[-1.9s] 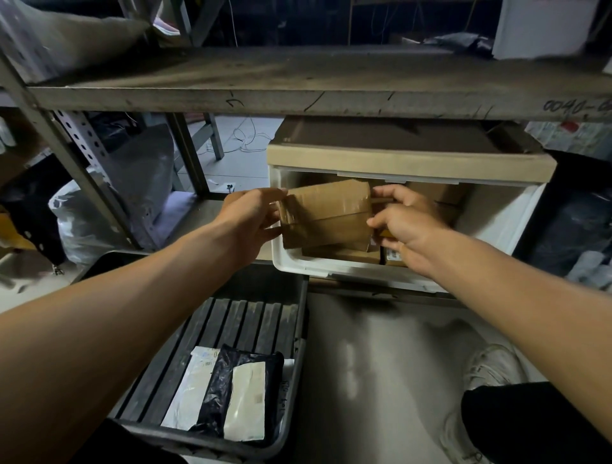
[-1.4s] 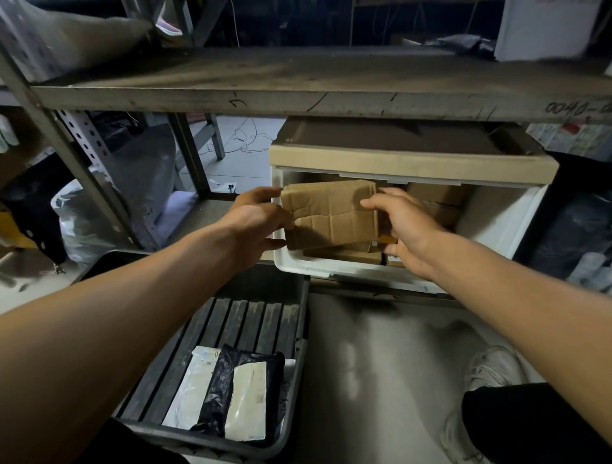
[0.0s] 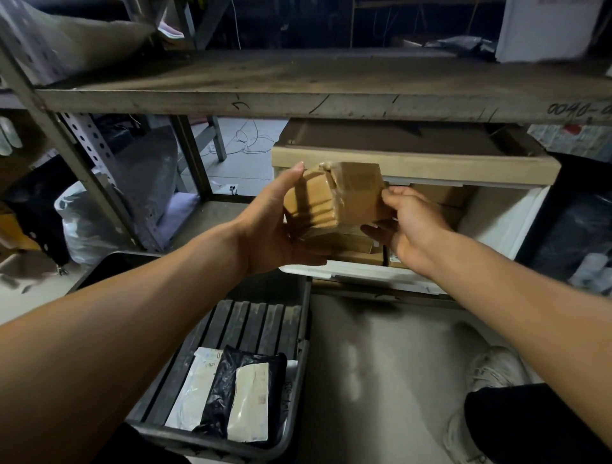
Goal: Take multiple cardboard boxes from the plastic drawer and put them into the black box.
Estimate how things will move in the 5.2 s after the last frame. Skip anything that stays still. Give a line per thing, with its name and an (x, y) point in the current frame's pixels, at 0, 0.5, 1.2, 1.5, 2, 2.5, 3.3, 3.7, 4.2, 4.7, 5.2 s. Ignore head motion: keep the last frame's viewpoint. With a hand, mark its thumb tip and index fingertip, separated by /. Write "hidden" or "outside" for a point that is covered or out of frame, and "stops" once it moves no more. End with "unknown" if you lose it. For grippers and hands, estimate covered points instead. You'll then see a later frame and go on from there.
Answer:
small cardboard box with check-marked label: (335, 199) (339, 216) (296, 257) (277, 279) (259, 311) (280, 315) (282, 321) stops
larger cardboard box with handling symbols: hidden hidden (343, 224) (343, 224) (343, 224) (343, 224) (343, 224) (343, 224) (343, 224) (346, 231) (354, 237)
left hand: (306, 172)/(321, 203) (339, 219)/(342, 217) (281, 244)/(289, 249) (264, 264)/(269, 266) (252, 302)/(252, 299) (266, 313)/(270, 302) (260, 320)/(258, 291) (306, 299)/(303, 259) (337, 250)/(329, 222) (332, 216)/(325, 218) (347, 209)/(332, 209)
right hand: (379, 197)/(374, 192) (352, 188)/(344, 203) (305, 247)/(308, 240) (281, 269)/(283, 266) (259, 304)/(270, 276) (269, 337)/(282, 305) (275, 333)/(272, 302) (325, 304)/(326, 268) (377, 258)/(387, 233) (358, 227)/(376, 214) (372, 209)/(382, 219)

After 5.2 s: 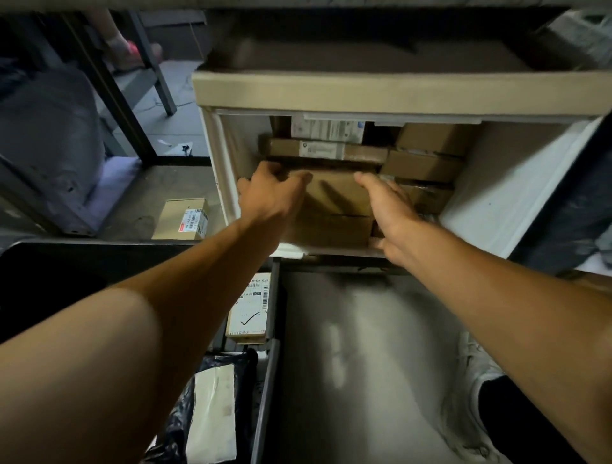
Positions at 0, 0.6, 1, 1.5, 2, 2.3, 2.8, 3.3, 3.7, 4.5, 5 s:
larger cardboard box with handling symbols: (330, 206) (344, 219) (333, 191) (328, 183) (308, 196) (303, 203) (301, 202) (298, 219) (295, 207) (300, 200) (298, 209)
left hand: (317, 168)/(297, 169) (303, 194)/(288, 200) (272, 149)/(272, 162) (273, 145)/(277, 167) (240, 180)/(236, 173) (225, 209)/(235, 186) (235, 197)/(233, 195) (230, 168)/(229, 187) (228, 187)/(226, 193) (229, 206)/(231, 206) (216, 156)/(228, 189)
right hand: (352, 167)/(365, 179) (398, 173)/(408, 179) (401, 149)/(391, 160) (391, 144)/(383, 156) (376, 160)/(368, 161) (366, 173)/(363, 167) (370, 167)/(375, 165) (358, 181)/(362, 180) (359, 188)/(367, 187) (352, 157)/(360, 169) (341, 169)/(354, 172)

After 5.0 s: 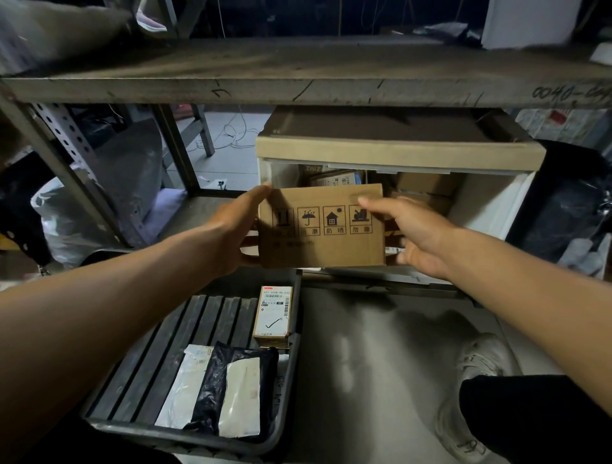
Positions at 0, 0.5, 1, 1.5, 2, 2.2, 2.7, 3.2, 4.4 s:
larger cardboard box with handling symbols: (321, 226) (326, 225) (321, 222) (314, 208) (315, 214) (340, 240) (325, 234) (325, 202) (311, 193)
left hand: (275, 188)/(277, 210) (284, 202)/(272, 207) (276, 191)/(274, 203) (271, 172)/(269, 188) (298, 176)/(304, 199) (332, 204)/(333, 216) (307, 230)/(308, 241) (260, 160)/(286, 195) (304, 173)/(276, 180)
right hand: (351, 198)/(360, 201) (365, 204)/(366, 202) (356, 189)/(351, 202) (362, 172)/(346, 198) (363, 177)/(330, 208) (353, 188)/(341, 217) (368, 170)/(352, 208) (379, 165)/(361, 190) (379, 159)/(342, 196)

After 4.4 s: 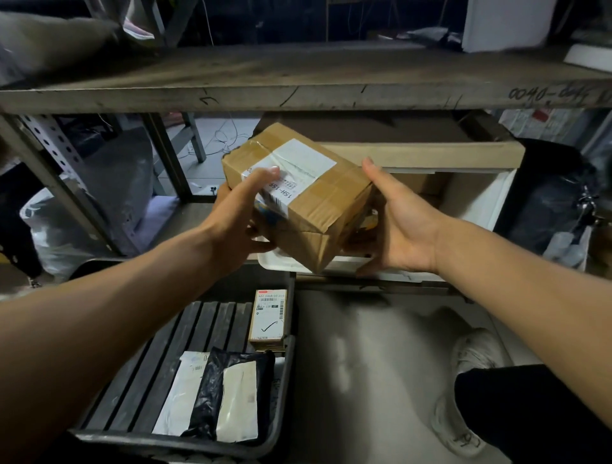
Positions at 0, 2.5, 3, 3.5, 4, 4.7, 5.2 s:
larger cardboard box with handling symbols: (299, 196) (183, 261) (177, 289) (186, 294) (197, 295) (196, 294) (225, 307)
left hand: (291, 177)/(265, 184) (183, 226)/(173, 244) (173, 274)/(172, 287) (183, 291)/(185, 299) (195, 314)/(193, 302) (201, 315)/(197, 284) (294, 295)/(293, 257)
right hand: (364, 161)/(329, 198) (247, 244)/(248, 252) (205, 279)/(233, 285) (223, 300)/(230, 299) (238, 315)/(237, 302) (236, 313)/(244, 293) (323, 299)/(324, 268)

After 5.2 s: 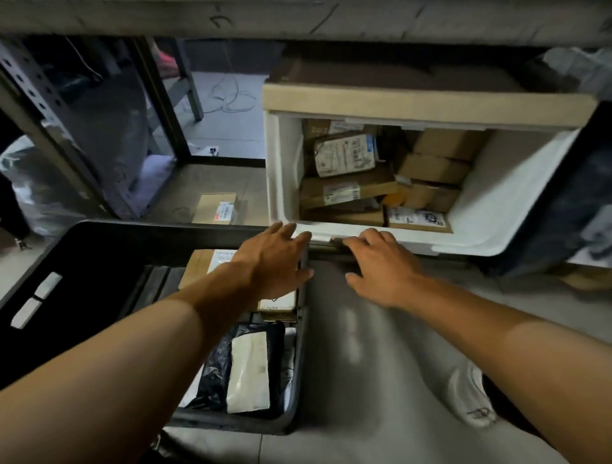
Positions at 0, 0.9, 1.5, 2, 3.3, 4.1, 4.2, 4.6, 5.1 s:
flat cardboard box with red-marked label: (347, 188) (344, 191) (358, 182) (354, 164) (361, 177) (356, 166) (356, 171) (351, 171) (348, 181)
left hand: (314, 267)/(311, 224) (322, 186)/(318, 194) (322, 185)/(317, 180) (295, 138)/(292, 153) (268, 161)/(287, 158) (284, 168)/(281, 170) (283, 168)/(279, 169) (255, 157)/(277, 164) (273, 177)/(280, 178)
right hand: (345, 271)/(346, 238) (380, 171)/(385, 178) (411, 182)/(412, 166) (429, 200)/(414, 159) (447, 185)/(425, 156) (424, 163)/(426, 156) (424, 163)/(430, 156) (426, 192)/(418, 165) (415, 177)/(413, 180)

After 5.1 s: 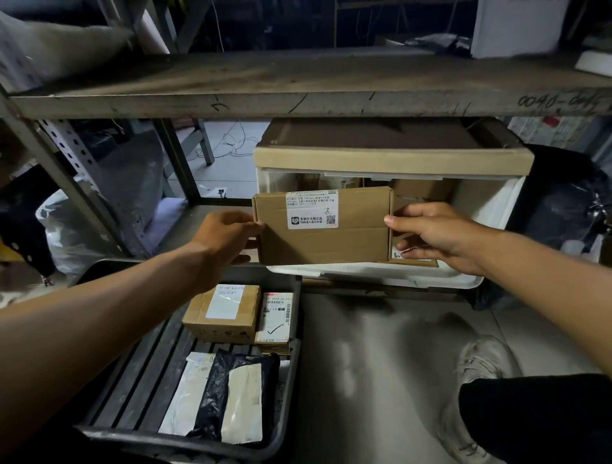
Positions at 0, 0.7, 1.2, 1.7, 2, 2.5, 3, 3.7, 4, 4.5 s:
flat cardboard box with red-marked label: (323, 226) (320, 221) (306, 229) (237, 282) (225, 302) (242, 299) (237, 297) (218, 293) stops
left hand: (260, 224)/(266, 225) (240, 213)/(256, 211) (239, 242)/(244, 243) (167, 295)/(169, 295) (168, 312)/(168, 312) (194, 311)/(198, 304) (193, 300)/(190, 300) (308, 274)/(309, 240) (322, 236)/(312, 215) (319, 232)/(313, 221)
right hand: (380, 221)/(381, 224) (391, 207)/(372, 198) (359, 233)/(362, 240) (270, 289)/(281, 278) (248, 307)/(259, 296) (254, 310)/(256, 294) (247, 308)/(252, 289) (345, 273)/(349, 244) (347, 231)/(361, 214) (343, 233)/(349, 218)

